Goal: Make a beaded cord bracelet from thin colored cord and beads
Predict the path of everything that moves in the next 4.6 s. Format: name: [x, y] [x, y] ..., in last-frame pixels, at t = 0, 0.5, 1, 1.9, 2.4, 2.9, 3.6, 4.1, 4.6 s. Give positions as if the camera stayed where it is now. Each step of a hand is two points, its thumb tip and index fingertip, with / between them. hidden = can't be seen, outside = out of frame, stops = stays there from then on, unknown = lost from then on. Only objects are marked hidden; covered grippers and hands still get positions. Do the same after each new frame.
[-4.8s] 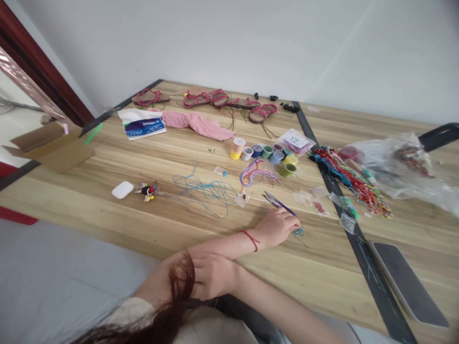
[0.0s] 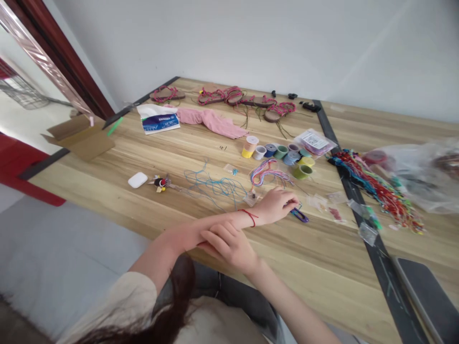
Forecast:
short teal beaded cord: [298, 206] hidden hidden hidden [290, 217] [260, 196] stops
left hand: [298, 204]/[297, 207] [294, 212]/[294, 217] [280, 211]/[280, 219] [296, 218]/[296, 218] [289, 213]/[286, 214] [258, 195]/[258, 196] [260, 192]/[260, 196] [261, 187]/[255, 198] [265, 192]/[258, 199]
right hand: [201, 244]/[199, 236] [206, 244]/[194, 239] [198, 246]/[192, 241] [185, 255]/[169, 237] [179, 248]/[181, 242] [239, 211]/[234, 207] [266, 191]/[262, 202] [263, 192]/[261, 203] [261, 193]/[261, 204]

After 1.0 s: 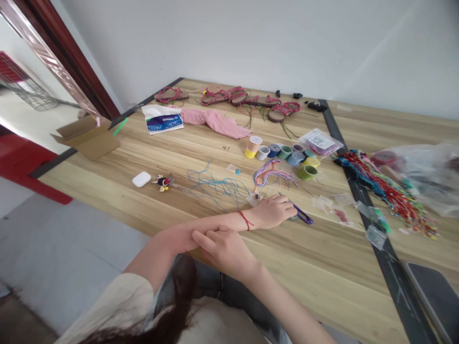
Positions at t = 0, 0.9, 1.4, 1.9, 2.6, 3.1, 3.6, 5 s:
short teal beaded cord: hidden hidden [295, 218] [263, 196] [262, 195] stops
left hand: [284, 212]/[283, 220] [301, 219]/[300, 219] [293, 214]/[290, 215] [261, 195]/[262, 196] [263, 192]/[263, 196] [265, 187]/[258, 198] [268, 192]/[261, 199] [265, 194]/[255, 201]
right hand: [201, 245]/[194, 240] [187, 254]/[172, 236] [181, 246]/[183, 240] [241, 210]/[236, 207] [269, 192]/[265, 202] [266, 192]/[264, 203] [265, 193]/[264, 204] [260, 194]/[259, 203]

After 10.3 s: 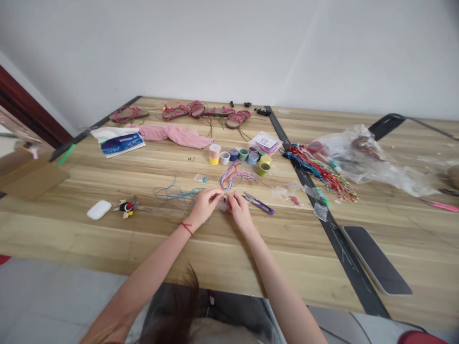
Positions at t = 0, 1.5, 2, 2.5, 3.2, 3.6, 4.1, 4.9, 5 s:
right hand: [228, 194]/[230, 204] [226, 193]/[228, 202] [224, 194]/[226, 203] [225, 193]/[226, 201] [223, 194]/[224, 201] [223, 193]/[222, 197] [223, 197]/[227, 206] [223, 195]/[221, 201] [224, 195]/[222, 201]

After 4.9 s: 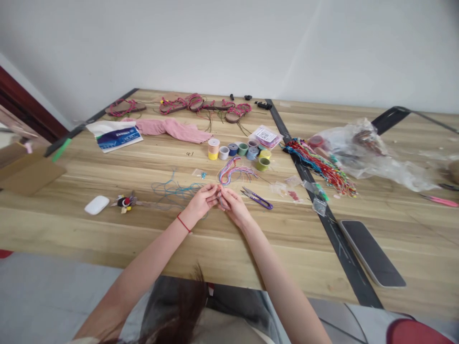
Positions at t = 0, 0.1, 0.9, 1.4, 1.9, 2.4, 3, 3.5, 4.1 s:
left hand: [220, 188]/[217, 190] [220, 188]/[217, 190] [221, 194]/[221, 199] [225, 192]/[222, 196] [220, 188]/[217, 193] [221, 189]/[217, 193] [219, 193]/[217, 194] [221, 197]/[219, 201] [219, 195]/[219, 199]
right hand: [221, 190]/[219, 197] [222, 190]/[220, 196] [223, 195]/[227, 201] [223, 191]/[225, 199] [222, 193]/[221, 196] [222, 190]/[221, 195] [221, 193]/[222, 200] [221, 200]/[225, 208] [222, 198]/[224, 204]

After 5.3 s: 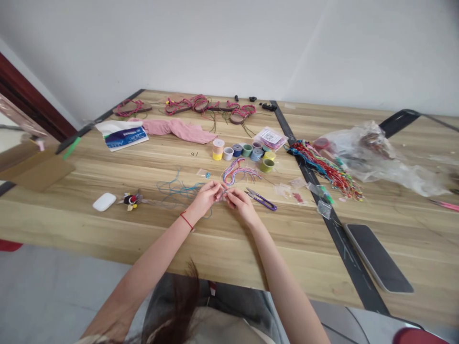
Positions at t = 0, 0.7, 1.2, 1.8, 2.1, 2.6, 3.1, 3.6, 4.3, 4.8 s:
right hand: [226, 193]/[225, 197] [224, 194]/[225, 187] [225, 193]/[225, 191] [225, 193]/[231, 190] [224, 194]/[226, 191] [221, 196]/[220, 192] [226, 191]/[224, 195] [226, 192]/[225, 199] [224, 193]/[224, 191] [226, 191]/[225, 191]

